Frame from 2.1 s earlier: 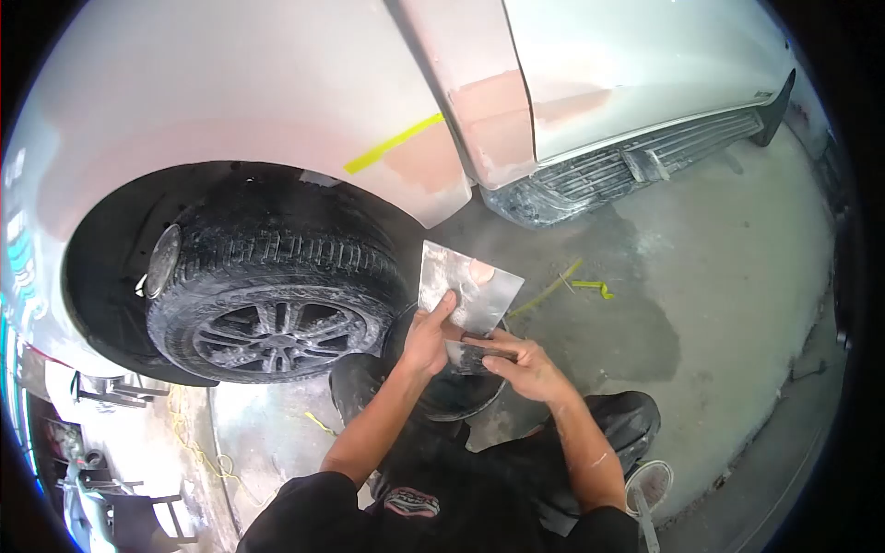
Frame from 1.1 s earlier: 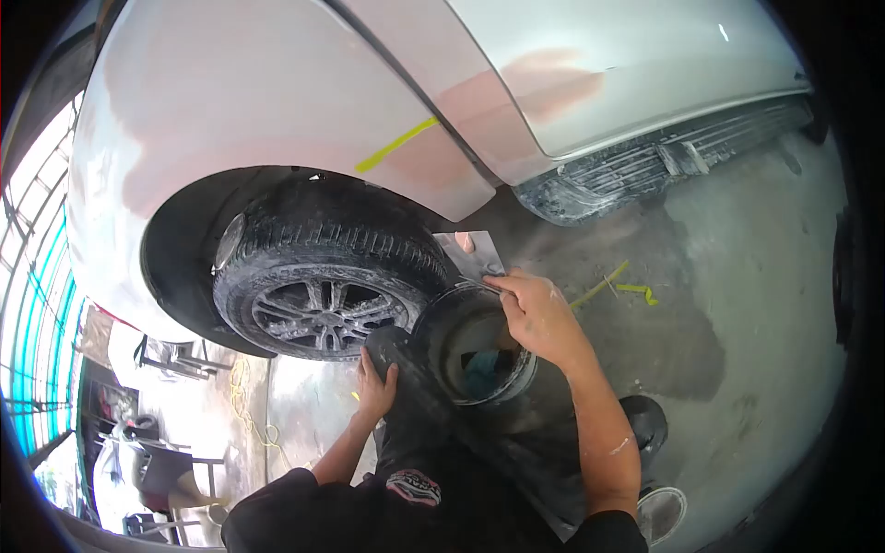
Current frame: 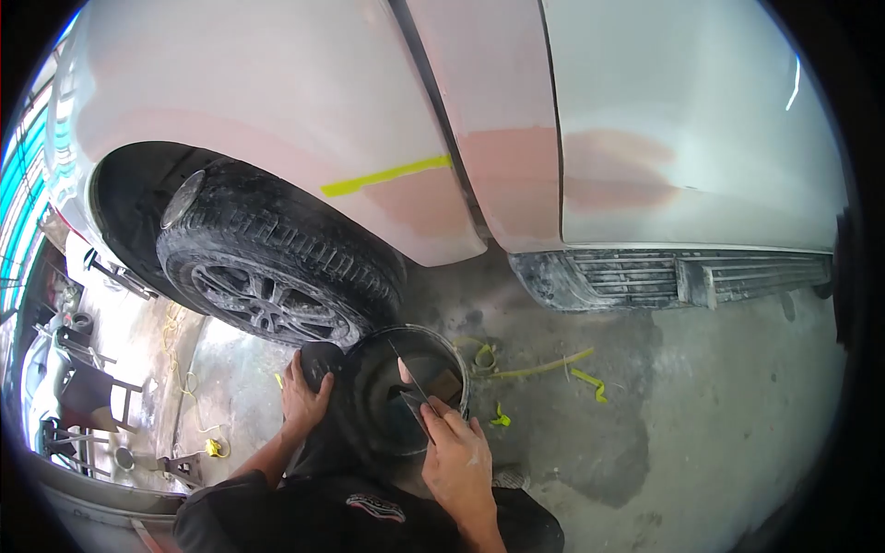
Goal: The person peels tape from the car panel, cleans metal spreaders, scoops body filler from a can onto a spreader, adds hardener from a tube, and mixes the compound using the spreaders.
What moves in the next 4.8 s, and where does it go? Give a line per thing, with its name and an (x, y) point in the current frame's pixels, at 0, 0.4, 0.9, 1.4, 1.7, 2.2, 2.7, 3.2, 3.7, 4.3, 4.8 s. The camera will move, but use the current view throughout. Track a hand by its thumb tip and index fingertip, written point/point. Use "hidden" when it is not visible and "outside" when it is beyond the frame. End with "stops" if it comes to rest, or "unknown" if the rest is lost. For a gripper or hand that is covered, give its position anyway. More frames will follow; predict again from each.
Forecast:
metal spreader with a blob of pink filler: (411, 379) (413, 375) (436, 363) (424, 372) (421, 370) (429, 362) (427, 367) (421, 368) (428, 372) (429, 370) (438, 380)
metal spreader with a dark grip edge: (416, 411) (419, 408) (438, 398) (426, 402) (427, 403) (434, 403) (432, 405) (427, 405) (434, 406) hidden hidden
left hand: (329, 378)/(293, 351) (328, 376)/(294, 353) (269, 265)/(245, 223) outside (363, 139)/(328, 40) outside (356, 74)/outside unknown
right hand: (431, 438)/(429, 409) (436, 435)/(428, 406) (454, 430)/(449, 396) (446, 443)/(440, 406) (444, 443)/(437, 408) (449, 439)/(445, 404) (449, 443)/(444, 407) (442, 440)/(436, 405) (454, 435)/(449, 405) (448, 437)/(445, 404) (459, 450)/(459, 416)

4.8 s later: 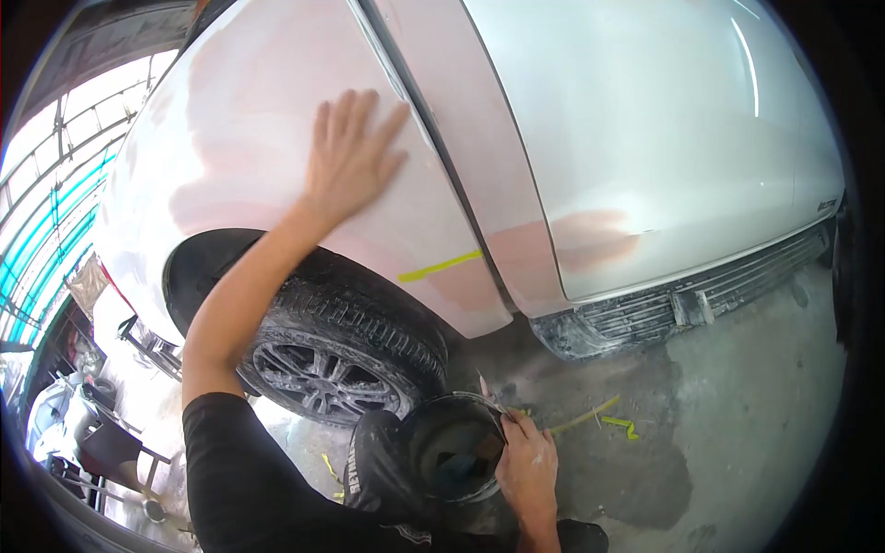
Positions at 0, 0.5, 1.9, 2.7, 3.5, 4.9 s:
metal spreader with a blob of pink filler: (489, 394) (486, 393) (523, 378) (443, 395) (463, 408) (426, 302)
metal spreader with a dark grip edge: hidden hidden (534, 402) (462, 425) (485, 456) (431, 360)
left hand: (399, 152)/(409, 106) (410, 171)/(420, 125) (285, 329)/(288, 327) (379, 138)/(386, 84) (425, 209)/(468, 166) (317, 80)/(368, 28)
right hand: (510, 445)/(507, 418) (508, 443)/(503, 416) (541, 429)/(538, 405) (473, 425)/(465, 417) (505, 455)/(492, 448) (459, 365)/(447, 358)

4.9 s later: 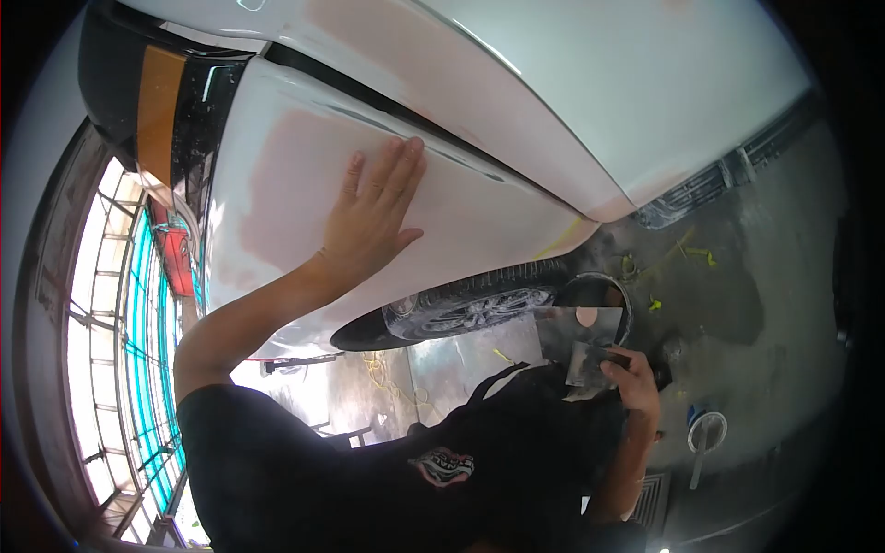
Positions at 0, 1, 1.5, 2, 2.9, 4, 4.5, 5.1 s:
metal spreader with a blob of pink filler: (577, 330) (548, 332) (572, 328) (575, 345) (611, 365) (647, 353) (664, 381) (713, 359)
metal spreader with a dark grip edge: (592, 366) (566, 377) (591, 378) (589, 401) (613, 425) (645, 416) (658, 439) (719, 413)
left hand: (416, 234)/(419, 161) (388, 216)/(369, 132) (372, 201)/(339, 122) (464, 245)/(477, 190) (519, 260)/(541, 208) (503, 406)/(504, 411) (531, 402)/(529, 403) (551, 402)/(550, 401)
right hand: (604, 368)/(597, 359) (578, 377)/(579, 357) (607, 379)/(608, 365) (602, 408)/(600, 391) (626, 428)/(620, 413) (653, 404)/(654, 395) (667, 424)/(668, 423) (725, 409)/(729, 391)

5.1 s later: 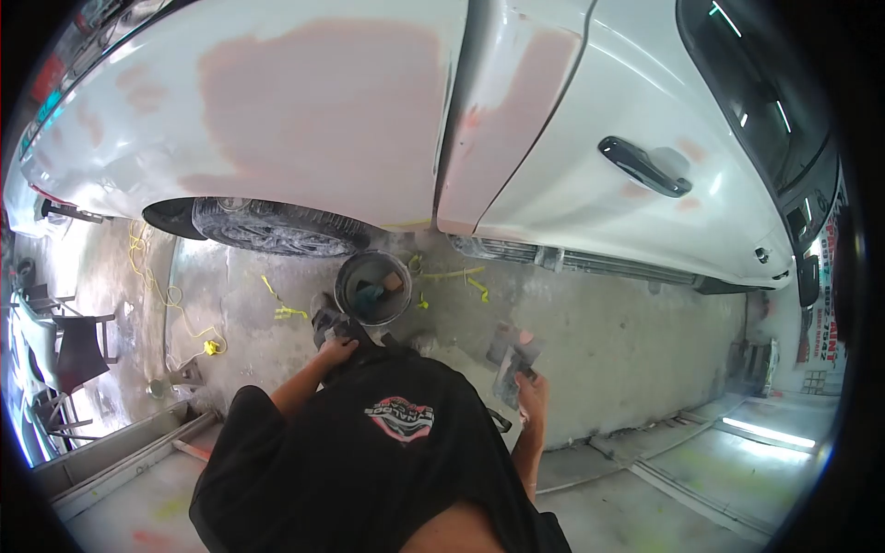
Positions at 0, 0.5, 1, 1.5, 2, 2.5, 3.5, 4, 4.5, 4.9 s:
metal spreader with a blob of pink filler: (513, 346) (503, 341) (512, 325) (471, 302) (488, 303) (453, 292) (396, 296) (358, 265) stops
metal spreader with a dark grip edge: (512, 377) (502, 375) (487, 336) (456, 313) (471, 317) (445, 295) (395, 320) (393, 294) (391, 255) (390, 253)
left hand: (357, 341)/(351, 341) (355, 342)/(347, 344) (349, 356)/(346, 351) (372, 313)/(368, 305) (388, 301)/(386, 295) (388, 296)/(390, 289) (383, 295)/(388, 297) (352, 253)/(362, 257) (351, 258)/(356, 257) (355, 260)/(359, 259)
right hand: (519, 375)/(518, 368) (508, 370)/(509, 361) (499, 334)/(497, 332) (461, 314)/(459, 314) (474, 320)/(478, 316) (446, 311)/(448, 303) (400, 322)/(400, 314) (404, 294)/(417, 281) (399, 247)/(423, 237) (398, 247)/(418, 235)

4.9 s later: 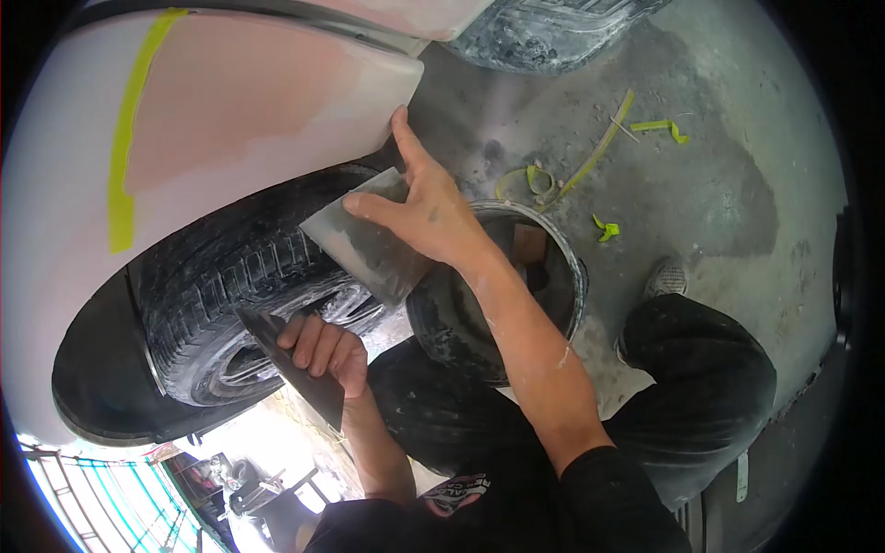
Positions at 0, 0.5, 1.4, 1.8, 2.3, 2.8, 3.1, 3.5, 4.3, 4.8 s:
metal spreader with a blob of pink filler: (295, 368) (290, 374) (319, 336) (367, 370) (363, 403) (360, 407) (361, 411) (364, 407) (212, 449) (217, 425)
metal spreader with a dark grip edge: (368, 238) (360, 238) (423, 228) (476, 199) (402, 213) (367, 233) (343, 255) (459, 191) (286, 402) (307, 385)
left hand: (281, 351)/(283, 344) (276, 356)/(277, 352) (289, 334)/(302, 310) (327, 359)/(352, 340) (335, 391)/(350, 383) (326, 390)/(342, 382) (325, 390)/(341, 384) (327, 390)/(345, 381) (208, 468)/(215, 441) (224, 440)/(218, 427)
right hand: (351, 204)/(403, 120) (346, 212)/(399, 104) (429, 187)/(445, 145) (493, 182)/(481, 173) (398, 184)/(422, 120) (362, 195)/(408, 118) (334, 238)/(383, 120) (471, 169)/(463, 152) (318, 437)/(272, 429) (343, 416)/(294, 423)

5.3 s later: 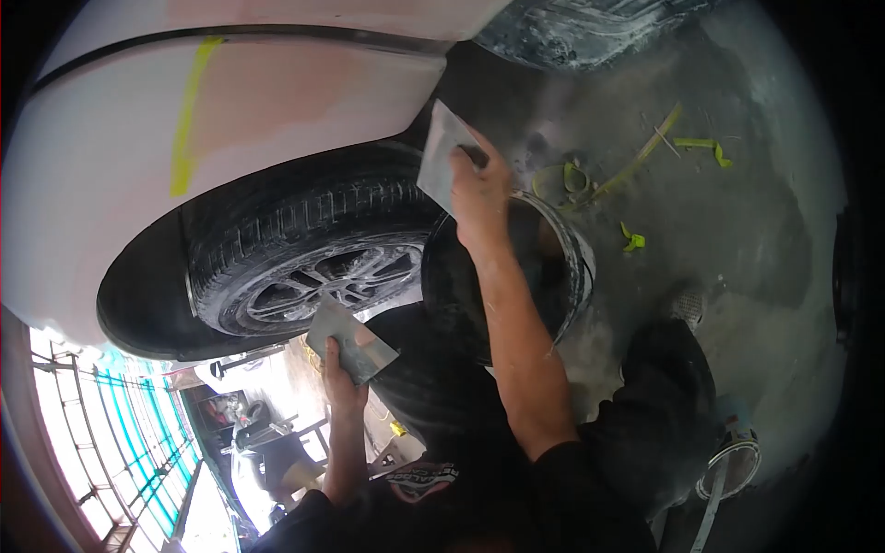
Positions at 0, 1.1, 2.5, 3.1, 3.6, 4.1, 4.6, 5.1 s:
metal spreader with a blob of pink filler: (351, 340) (354, 338) (354, 336) (352, 335) (353, 336) (347, 340) (351, 346) (362, 275)
metal spreader with a dark grip edge: (451, 160) (400, 138) (434, 157) (428, 141) (394, 156) (438, 170) (390, 164) hidden
left hand: (328, 340)/(341, 325) (330, 338)/(343, 326) (331, 337)/(341, 324) (331, 336)/(342, 322) (330, 336)/(340, 323) (322, 345)/(338, 328) (328, 349)/(341, 330) (333, 276)/(367, 242)
right hand: (457, 153)/(456, 124) (386, 137)/(396, 102) (444, 153)/(447, 126) (435, 134)/(434, 114) (396, 165)/(394, 134) (444, 158)/(451, 133) (390, 144)/(404, 117) (481, 384)/(430, 334)

